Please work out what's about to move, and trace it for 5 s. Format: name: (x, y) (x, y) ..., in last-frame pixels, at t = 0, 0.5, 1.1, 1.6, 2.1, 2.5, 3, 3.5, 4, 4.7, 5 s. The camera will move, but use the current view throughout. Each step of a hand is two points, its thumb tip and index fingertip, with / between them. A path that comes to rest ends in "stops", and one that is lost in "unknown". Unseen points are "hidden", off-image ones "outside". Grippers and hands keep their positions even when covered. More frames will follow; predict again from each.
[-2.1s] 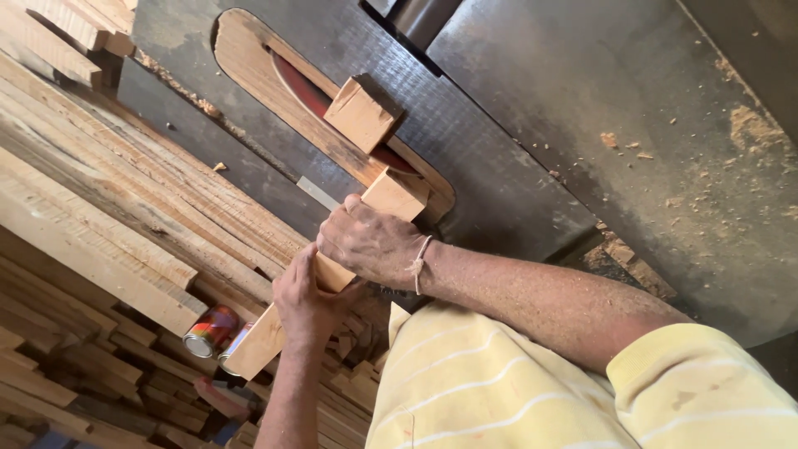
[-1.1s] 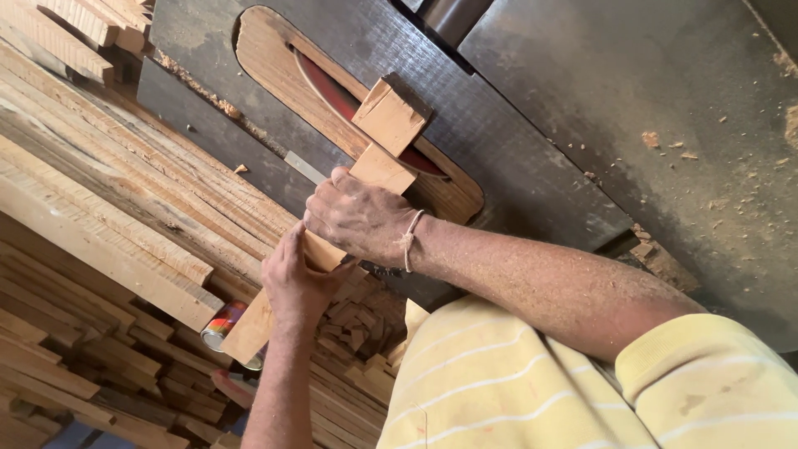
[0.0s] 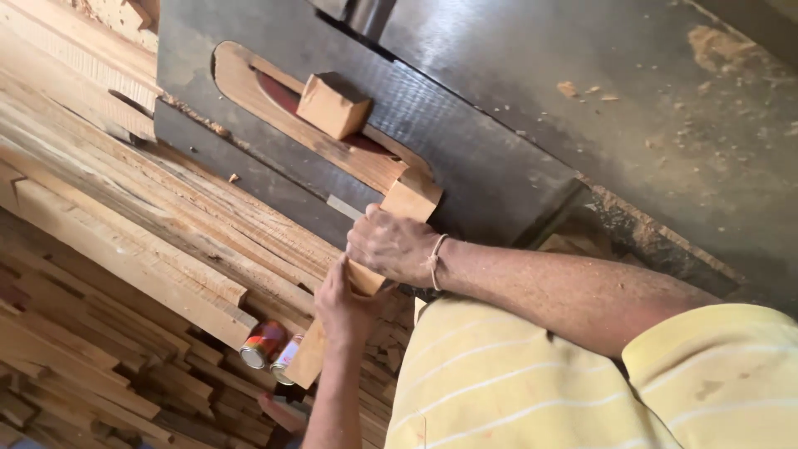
long wooden beam: (362, 277) (341, 264) (296, 237) (270, 219) (334, 271) (370, 280) outside outside outside outside outside
black miter gauge with metal bar: (399, 266) (380, 257) (338, 230) (317, 215) (389, 259) (410, 267) (438, 278) stops
left hand: (393, 282)/(344, 250) (374, 268)/(323, 238) (333, 240)/(279, 209) (308, 226)/(255, 190) (373, 269)/(323, 234) (396, 328)/(348, 286) outside/(436, 397) outside/(449, 417) outside outside outside
right hand: (369, 254)/(362, 240) (345, 240)/(344, 232) (299, 209)/(298, 201) (274, 188)/(268, 180) (348, 240)/(338, 228) (429, 343)/(402, 335) outside outside (456, 423)/(440, 374) (428, 443)/(411, 382) (466, 419)/(430, 340)

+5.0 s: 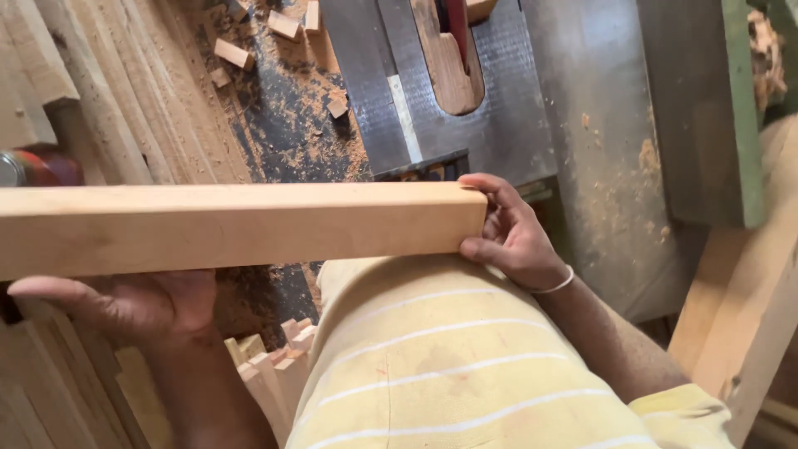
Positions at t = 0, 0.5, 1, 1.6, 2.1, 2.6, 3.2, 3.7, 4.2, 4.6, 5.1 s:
long wooden beam: (231, 227) (274, 196) (311, 175) (310, 133) (319, 123) (323, 114) (321, 106) (309, 97) (304, 88) (303, 78) (299, 55)
black miter gauge with metal bar: (424, 171) (424, 171) (424, 171) (417, 158) (415, 154) (413, 147) (410, 141) (410, 129) (407, 116) (404, 105) (397, 84)
left hand: (1, 287)/(39, 182) (148, 257)/(173, 201) (222, 203)/(262, 180) (388, 156)/(363, 108) (369, 148)/(368, 107) (372, 149)/(365, 104) (375, 149)/(362, 99) (373, 132)/(357, 77) (366, 124)/(352, 62) (364, 117)/(348, 51) (360, 95)/(341, 29)
right hand: (467, 250)/(460, 181) (464, 198)/(496, 126) (395, 157)/(375, 107) (389, 135)/(389, 92) (404, 114)/(393, 84) (401, 108)/(392, 75) (400, 99)/(389, 67) (385, 102)/(382, 51) (382, 100)/(378, 38) (380, 88)/(377, 25) (374, 62)/outside

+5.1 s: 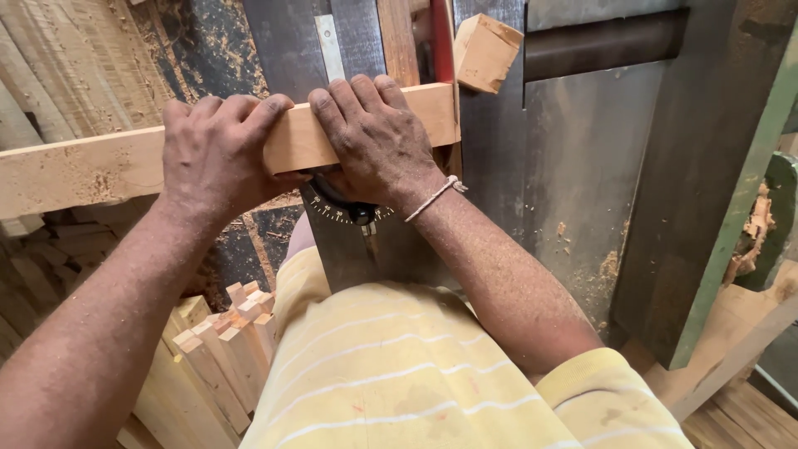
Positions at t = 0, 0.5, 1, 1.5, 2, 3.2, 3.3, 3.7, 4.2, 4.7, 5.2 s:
long wooden beam: (218, 150) (211, 123) (298, 219) (309, 260) (301, 249) (318, 226) (318, 225) (317, 215) (306, 190) (291, 144) (298, 203)
black miter gauge with metal bar: (352, 183) (349, 163) (373, 251) (373, 296) (373, 276) (371, 250) (370, 249) (370, 236) (360, 215) (352, 183) (359, 235)
left hand: (305, 181)/(282, 101) (302, 157)/(275, 74) (320, 238)/(308, 173) (322, 279)/(292, 203) (332, 241)/(300, 210) (335, 264)/(317, 202) (334, 265)/(316, 201) (324, 240)/(319, 183) (310, 219)/(303, 150) (309, 179)/(292, 105) (314, 228)/(293, 164)
right hand: (323, 164)/(320, 94) (320, 138)/(316, 65) (353, 208)/(349, 189) (352, 252)/(354, 227) (358, 257)/(352, 213) (363, 224)/(364, 194) (361, 224)/(364, 195) (360, 207)/(362, 181) (353, 178)/(354, 152) (338, 124)/(345, 114) (348, 185)/(353, 173)

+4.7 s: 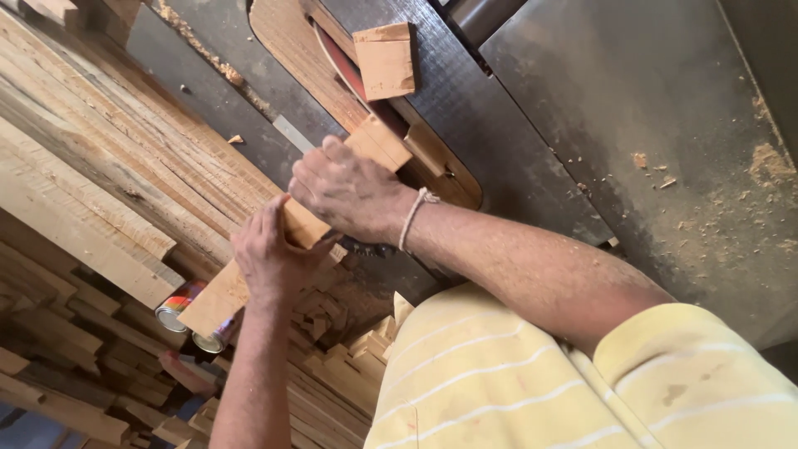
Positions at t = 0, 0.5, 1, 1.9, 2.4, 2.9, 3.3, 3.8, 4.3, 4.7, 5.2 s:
long wooden beam: (297, 227) (334, 262) (371, 284) (319, 242) (287, 214) (325, 249) (400, 301) (387, 296) (397, 301) (371, 281) (367, 276)
black miter gauge with metal bar: (359, 229) (398, 263) (427, 287) (380, 245) (352, 219) (390, 250) (445, 300) (446, 303) (440, 296) (417, 281) (413, 275)
left hand: (338, 236)/(288, 195) (370, 267)/(322, 230) (396, 297)/(356, 260) (350, 254)/(302, 211) (328, 226)/(273, 183) (357, 254)/(309, 220) (418, 315)/(381, 283) (377, 327)/(354, 285) (416, 306)/(382, 282) (386, 293)/(352, 258) (383, 290)/(346, 252)
right hand: (314, 196)/(318, 183) (355, 233)/(358, 220) (389, 269)/(385, 255) (339, 216)/(338, 203) (300, 181)/(302, 168) (335, 219)/(341, 208) (408, 288)/(407, 272) (418, 294)/(405, 279) (407, 287)/(407, 273) (385, 267)/(385, 252) (383, 263)/(381, 247)

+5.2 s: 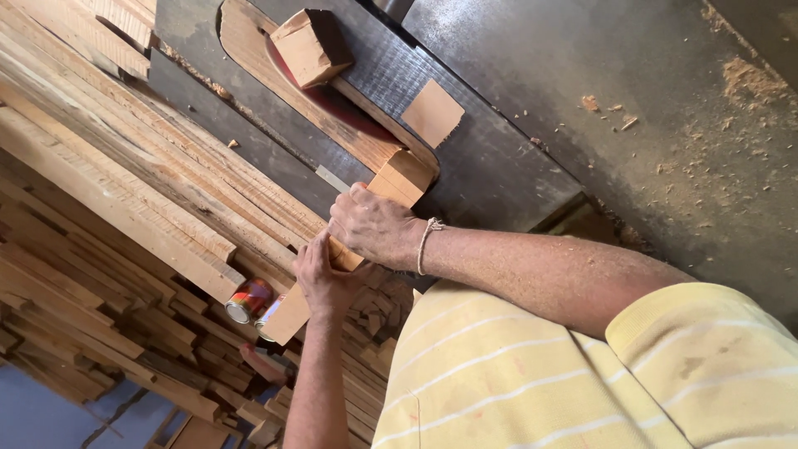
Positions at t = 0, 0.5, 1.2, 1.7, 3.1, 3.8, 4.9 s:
long wooden beam: (345, 248) (343, 246) (330, 238) (315, 224) (275, 189) (309, 258) (291, 244)
black miter gauge with metal bar: (389, 246) (386, 243) (378, 237) (367, 225) (330, 193) (393, 236) (377, 219)
left hand: (372, 264)/(328, 228) (371, 260)/(327, 226) (360, 251)/(314, 215) (344, 238)/(300, 203) (310, 204)/(265, 174) (363, 239)/(315, 206) (351, 226)/(301, 191)
right hand: (353, 233)/(351, 219) (351, 232)/(347, 215) (338, 219)/(335, 204) (319, 204)/(319, 191) (277, 165)/(278, 153) (363, 230)/(316, 204) (347, 212)/(293, 180)

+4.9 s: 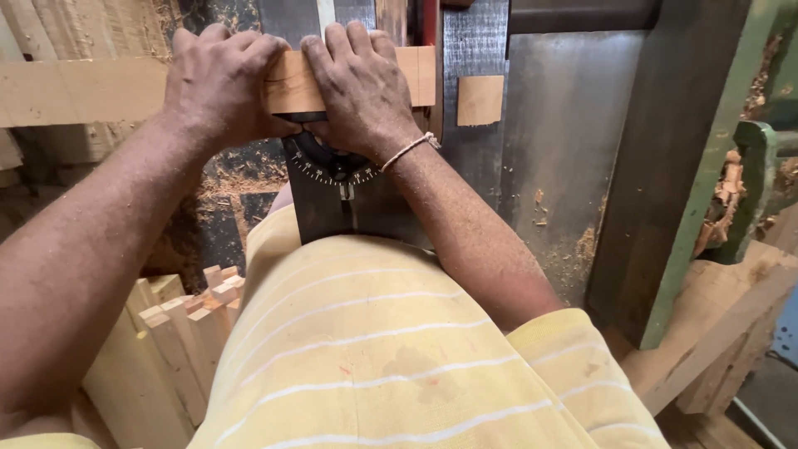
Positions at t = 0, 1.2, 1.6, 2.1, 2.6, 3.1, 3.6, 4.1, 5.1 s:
long wooden beam: (212, 87) (217, 5) (285, 151) (286, 135) (278, 108) (266, 61) (243, 7) (227, 192) (281, 160)
black miter gauge with metal bar: (337, 152) (329, 86) (343, 200) (337, 184) (322, 155) (309, 123) (324, 92) (348, 232) (339, 204)
left hand: (291, 134)/(275, 49) (281, 64)/outside (302, 188)/(298, 115) (300, 170)/(292, 93) (294, 146)/(289, 70) (272, 116)/(261, 27) (298, 70)/outside (315, 208)/(310, 155) (306, 188)/(305, 136)
right hand: (318, 120)/(314, 38) (297, 41)/outside (339, 145)/(336, 125) (330, 124)/(327, 110) (315, 94)/(315, 86) (305, 50)/(312, 49) (317, 35)/outside (287, 197)/(328, 157) (275, 167)/(326, 115)

